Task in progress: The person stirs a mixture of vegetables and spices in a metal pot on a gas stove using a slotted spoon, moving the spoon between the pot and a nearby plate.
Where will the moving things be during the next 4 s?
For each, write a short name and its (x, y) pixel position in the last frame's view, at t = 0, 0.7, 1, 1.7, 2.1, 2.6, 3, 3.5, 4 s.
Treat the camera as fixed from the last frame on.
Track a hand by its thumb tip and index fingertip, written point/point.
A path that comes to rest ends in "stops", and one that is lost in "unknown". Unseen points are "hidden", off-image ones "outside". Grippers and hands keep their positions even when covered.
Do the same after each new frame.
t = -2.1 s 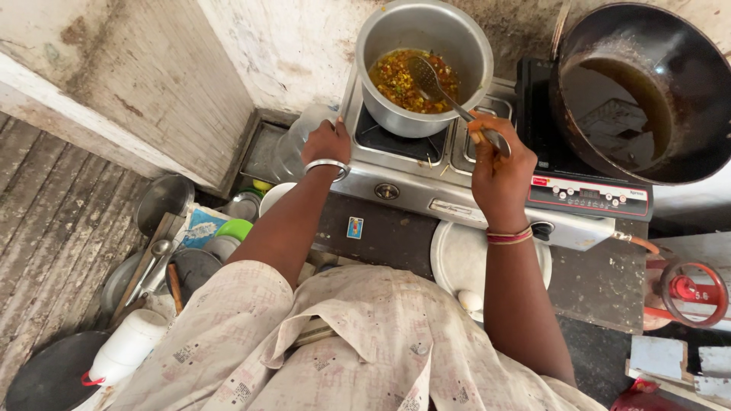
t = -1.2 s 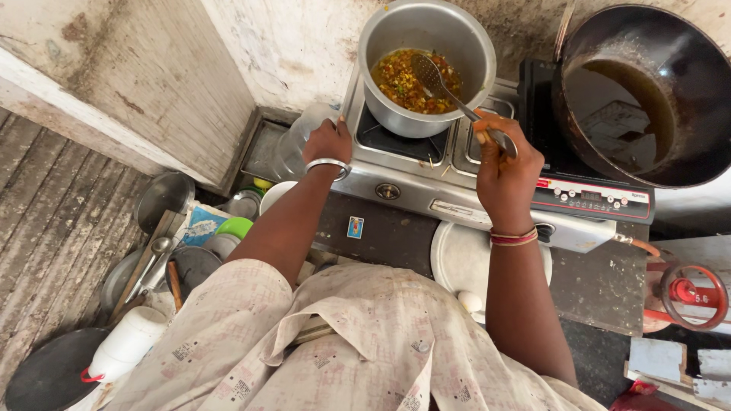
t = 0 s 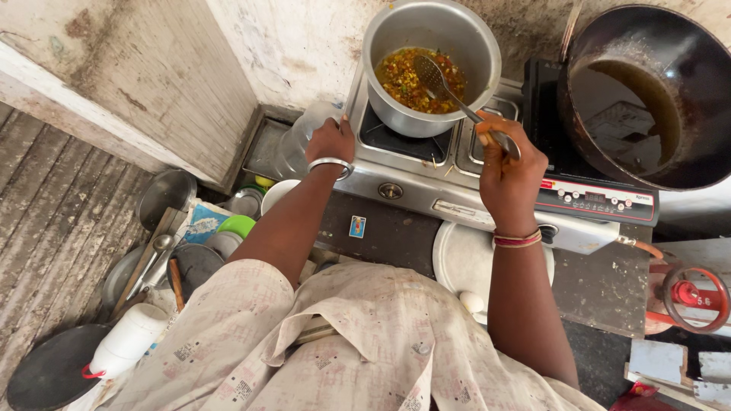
metal slotted spoon: (463, 106) (464, 104) (463, 105) (458, 105) (457, 104) (467, 115) (452, 108) stops
right hand: (483, 130)/(484, 125) (484, 131)/(485, 124) (486, 135)/(486, 126) (479, 141)/(473, 129) (476, 146)/(472, 133) (482, 165)/(482, 152) (460, 156)/(458, 144) (451, 158)/(448, 146) (470, 152)/(466, 132)

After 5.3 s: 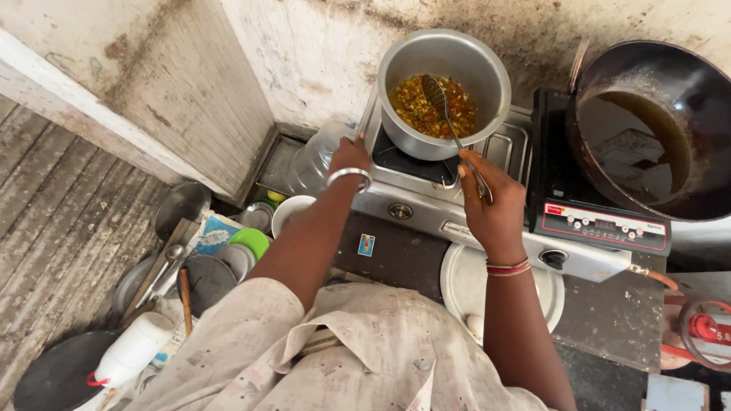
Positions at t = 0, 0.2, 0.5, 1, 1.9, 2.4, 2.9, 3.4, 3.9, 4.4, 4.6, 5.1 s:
metal slotted spoon: (453, 135) (457, 135) (457, 135) (460, 134) (462, 135) (460, 134) (459, 131) (458, 131) (460, 131) (460, 130) (463, 135) (473, 123)
right hand: (462, 169)/(465, 150) (466, 167)/(468, 150) (466, 171)/(469, 155) (470, 169)/(470, 157) (471, 172)/(470, 163) (472, 171)/(470, 161) (471, 167)/(469, 158) (469, 166)/(468, 156) (471, 166)/(470, 156) (470, 165)/(471, 153) (479, 165)/(478, 154) (480, 138)/(478, 129)

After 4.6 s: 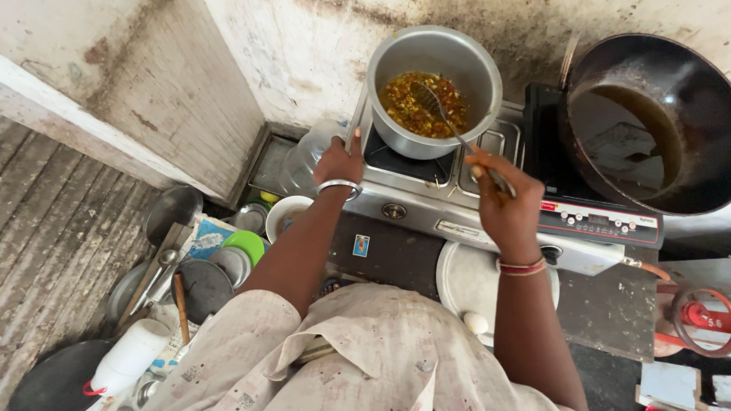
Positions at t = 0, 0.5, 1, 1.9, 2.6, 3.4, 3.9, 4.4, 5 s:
metal slotted spoon: (458, 136) (468, 123) (434, 116) (489, 118) (490, 79) (450, 58) hidden hidden (447, 87)
right hand: (475, 166)/(474, 154) (476, 139)/(473, 129) (460, 144)/(444, 138) (510, 132)/(508, 130) (521, 82)/(511, 74) outside/(491, 7) (417, 48)/(443, 64) unknown

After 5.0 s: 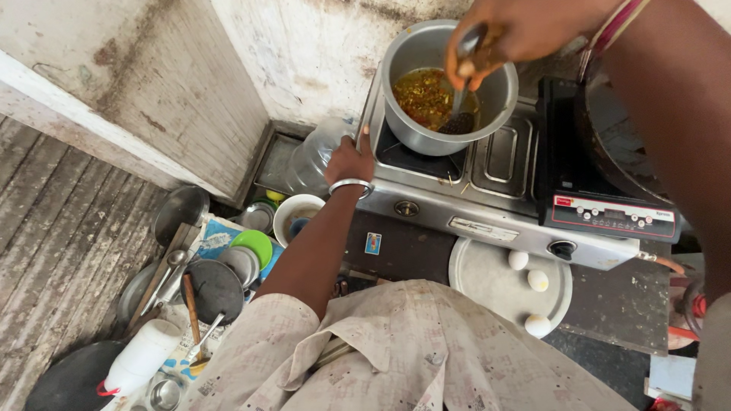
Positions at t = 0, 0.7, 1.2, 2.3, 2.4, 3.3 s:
metal slotted spoon: (463, 87) (521, 83) (485, 91) (475, 120) (476, 125) (541, 283)
left hand: (368, 131)/(356, 147) (368, 132)/(356, 148) (367, 133)/(355, 148) (369, 133)/(354, 145) (370, 132)/(355, 147) (345, 200)/(340, 194)
right hand: (476, 75)/(463, 73) (575, 76)/(566, 69) (525, 93)/(521, 91) (503, 150)/(499, 139) (504, 153)/(501, 142) (641, 332)/(623, 321)

